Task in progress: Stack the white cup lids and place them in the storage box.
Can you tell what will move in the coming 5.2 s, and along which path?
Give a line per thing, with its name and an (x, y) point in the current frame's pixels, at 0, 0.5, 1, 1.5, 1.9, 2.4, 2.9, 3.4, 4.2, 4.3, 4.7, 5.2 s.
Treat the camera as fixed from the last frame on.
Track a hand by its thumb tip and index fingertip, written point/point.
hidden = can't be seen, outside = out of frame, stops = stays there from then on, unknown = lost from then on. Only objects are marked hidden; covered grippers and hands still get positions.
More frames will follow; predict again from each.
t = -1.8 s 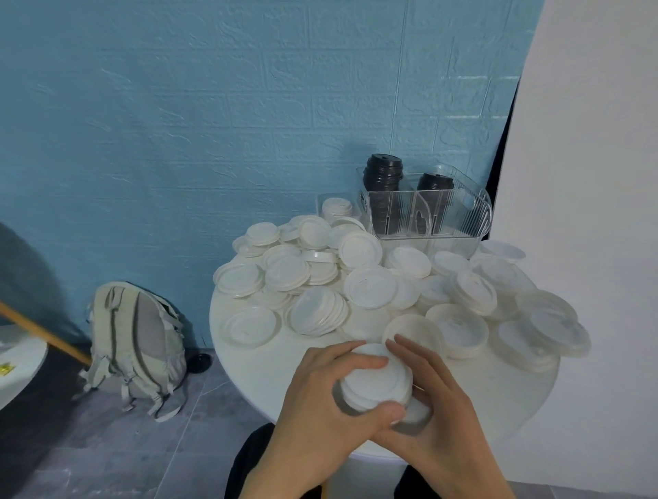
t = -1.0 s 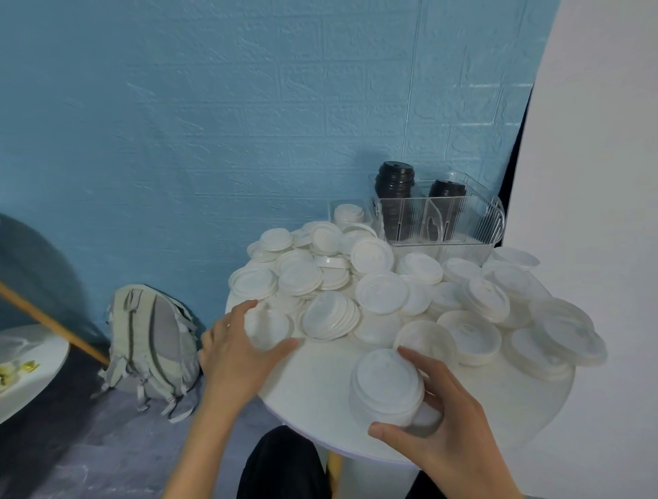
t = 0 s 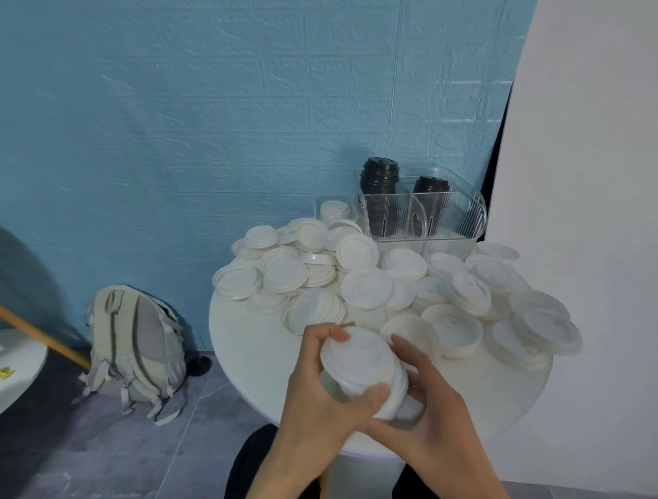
white cup lid: (358, 357) (375, 369) (376, 371) hidden hidden hidden hidden hidden hidden hidden hidden hidden
white cup lid: (410, 339) (410, 339) (410, 339) (410, 339) (415, 336) (381, 331) (378, 367) (378, 371) hidden hidden hidden hidden
white cup lid: (311, 311) (311, 311) (311, 311) (311, 311) (311, 311) (311, 311) (311, 311) (311, 311) (323, 306) (326, 308) (336, 305) (326, 293)
left hand: (389, 404)/(354, 347) (408, 415)/(391, 346) (411, 417)/(388, 343) (415, 313)/(414, 304) (413, 326)/(439, 314) (368, 331)/(387, 324) (384, 397)/(391, 371) (384, 388)/(395, 379) (336, 309)/(312, 282) (342, 315)/(316, 284) (346, 324)/(322, 283) (349, 317)/(328, 265)
right hand: (354, 439)/(385, 344) (359, 423)/(383, 341) (362, 419)/(380, 344) (357, 428)/(380, 343) (357, 428)/(380, 345) (357, 427)/(380, 342) (356, 427)/(389, 339) (356, 420)/(380, 342) (354, 432)/(377, 348) stops

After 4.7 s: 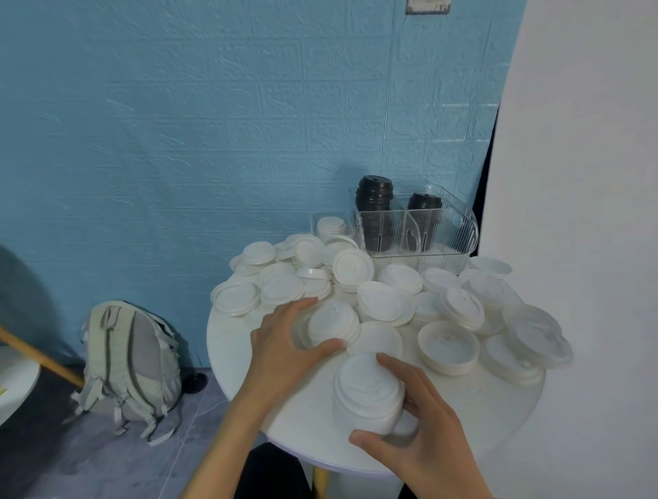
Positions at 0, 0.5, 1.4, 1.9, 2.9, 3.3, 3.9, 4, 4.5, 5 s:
white cup lid: (332, 322) (322, 310) (368, 382) (367, 381) hidden hidden hidden hidden hidden hidden
white cup lid: hidden (335, 329) (335, 329) (335, 329) (357, 355) (370, 385) (370, 382) (372, 379) hidden hidden
white cup lid: hidden hidden hidden hidden hidden (326, 334) (326, 334) (326, 334) (331, 330) (337, 314)
left hand: (342, 340)/(319, 300) (345, 334)/(325, 283) (396, 429)/(394, 372) (376, 391)/(380, 350) (389, 388)/(384, 329) (404, 427)/(397, 362) (399, 424)/(378, 349) (402, 423)/(375, 342) (350, 334)/(343, 301) (359, 328)/(351, 289)
right hand: (351, 450)/(373, 362) (351, 452)/(375, 361) (348, 445)/(378, 353) (349, 453)/(377, 356) (349, 452)/(379, 353) (348, 451)/(386, 348) (351, 441)/(377, 352) stops

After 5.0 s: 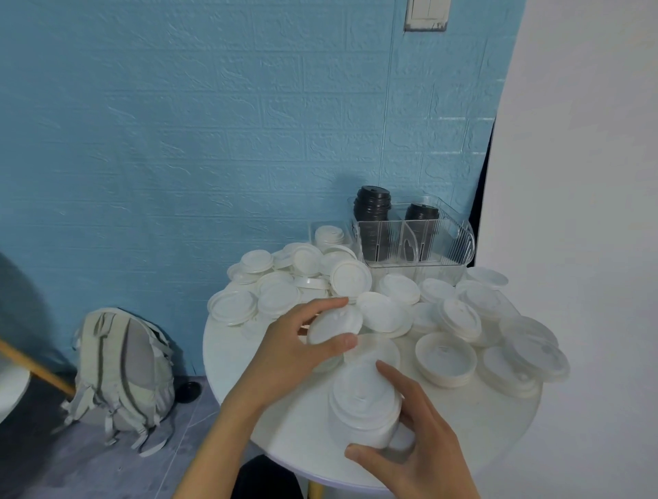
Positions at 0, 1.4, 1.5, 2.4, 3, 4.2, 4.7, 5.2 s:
stack of white cup lids: (364, 405) (367, 402) (366, 402) (366, 403) (377, 351) (392, 222) (391, 235) (386, 238)
white cup lid: (335, 325) (366, 392) (365, 392) hidden hidden hidden hidden hidden
left hand: (357, 340)/(349, 300) (395, 446)/(391, 372) (395, 441)/(388, 367) (393, 451)/(377, 371) (378, 401)/(383, 320) (392, 250)/(392, 198) (391, 256)/(388, 207) (387, 257)/(384, 212)
right hand: (343, 469)/(374, 368) (343, 470)/(378, 363) (343, 468)/(375, 364) (349, 458)/(373, 369) (367, 401)/(388, 309) (388, 253)/(397, 198) (385, 258)/(397, 211) (385, 258)/(391, 214)

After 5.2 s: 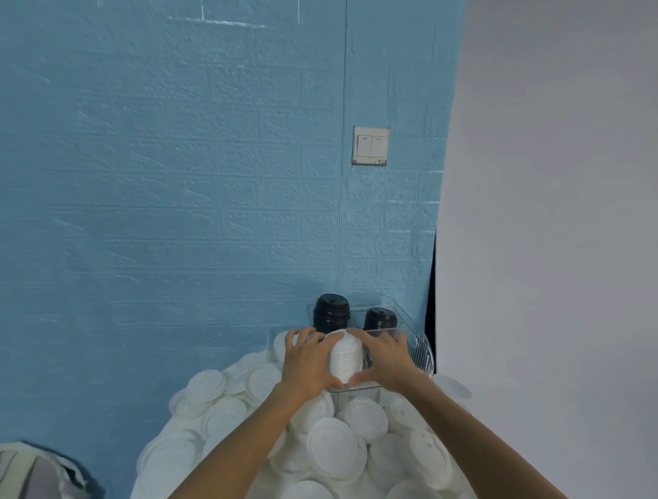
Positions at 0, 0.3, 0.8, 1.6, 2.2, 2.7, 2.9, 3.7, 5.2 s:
left hand: (347, 379)/(342, 327) (347, 379)/(341, 338) (347, 380)/(341, 349) (328, 365)/(327, 338) outside outside/(317, 486) outside outside/(303, 482) outside
right hand: (345, 379)/(349, 328) (348, 387)/(349, 338) (352, 382)/(351, 350) (353, 361)/(351, 332) outside/(319, 467) outside outside outside/(326, 498) outside

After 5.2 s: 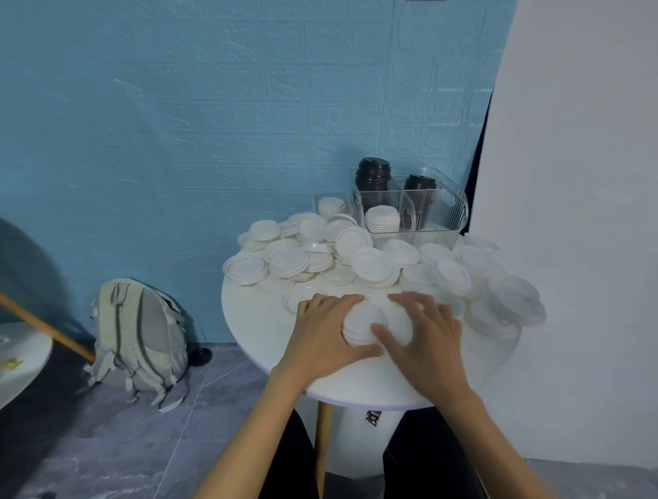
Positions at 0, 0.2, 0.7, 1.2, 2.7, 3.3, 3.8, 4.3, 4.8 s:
white cup lid: (445, 303) (432, 309) (411, 321) (406, 298) (361, 312) (357, 315) (356, 318) hidden hidden
white cup lid: (452, 277) (452, 277) (452, 277) (452, 277) (452, 277) (452, 277) (452, 277) (452, 277) (437, 263)
left hand: (382, 346)/(363, 295) (387, 351)/(365, 293) (387, 357)/(365, 298) (388, 341)/(364, 291) (378, 341)/(345, 288) (370, 335)/(349, 292) (366, 335)/(348, 290) (371, 341)/(346, 290) (370, 340)/(344, 292)
right hand: (373, 326)/(390, 297) (407, 314)/(423, 291) (394, 331)/(389, 313) (402, 300)/(400, 291) (358, 335)/(367, 298) (355, 334)/(362, 294) (353, 335)/(360, 295) (419, 276)/(441, 241) (425, 282)/(437, 248)

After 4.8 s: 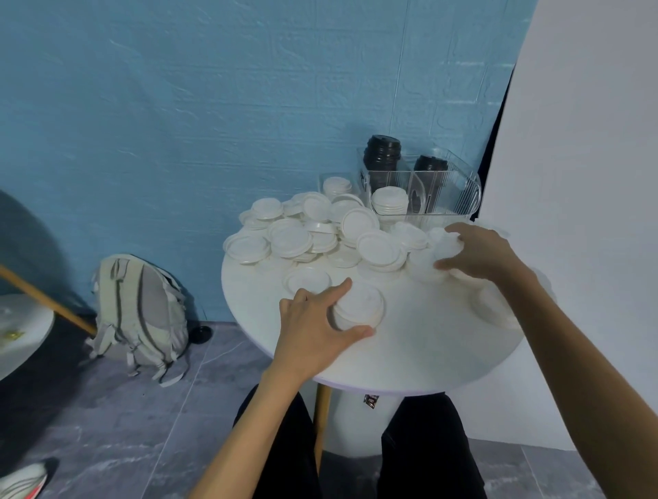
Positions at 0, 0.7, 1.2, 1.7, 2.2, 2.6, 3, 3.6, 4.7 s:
white cup lid: (446, 248) (350, 296) (353, 297) hidden hidden hidden hidden hidden hidden
white cup lid: (531, 293) (531, 293) (531, 293) (502, 288) (479, 283) (460, 275) (357, 291) (349, 301) hidden
white cup lid: (525, 274) (525, 274) (525, 274) (530, 276) (534, 277) (535, 472) stops
left hand: (373, 324)/(348, 274) (376, 323)/(340, 266) (370, 319)/(364, 282) (374, 319)/(363, 281) (373, 319)/(362, 281) (372, 321)/(363, 282) (374, 321)/(346, 267) (363, 315)/(336, 262) (372, 321)/(354, 274)
right hand: (432, 266)/(446, 232) (334, 324)/(340, 281) (331, 317)/(348, 262) (477, 258)/(508, 238) (461, 286)/(472, 270) (434, 278)/(446, 261) (343, 290)/(342, 265) (335, 297)/(331, 286) (442, 301)/(454, 293)

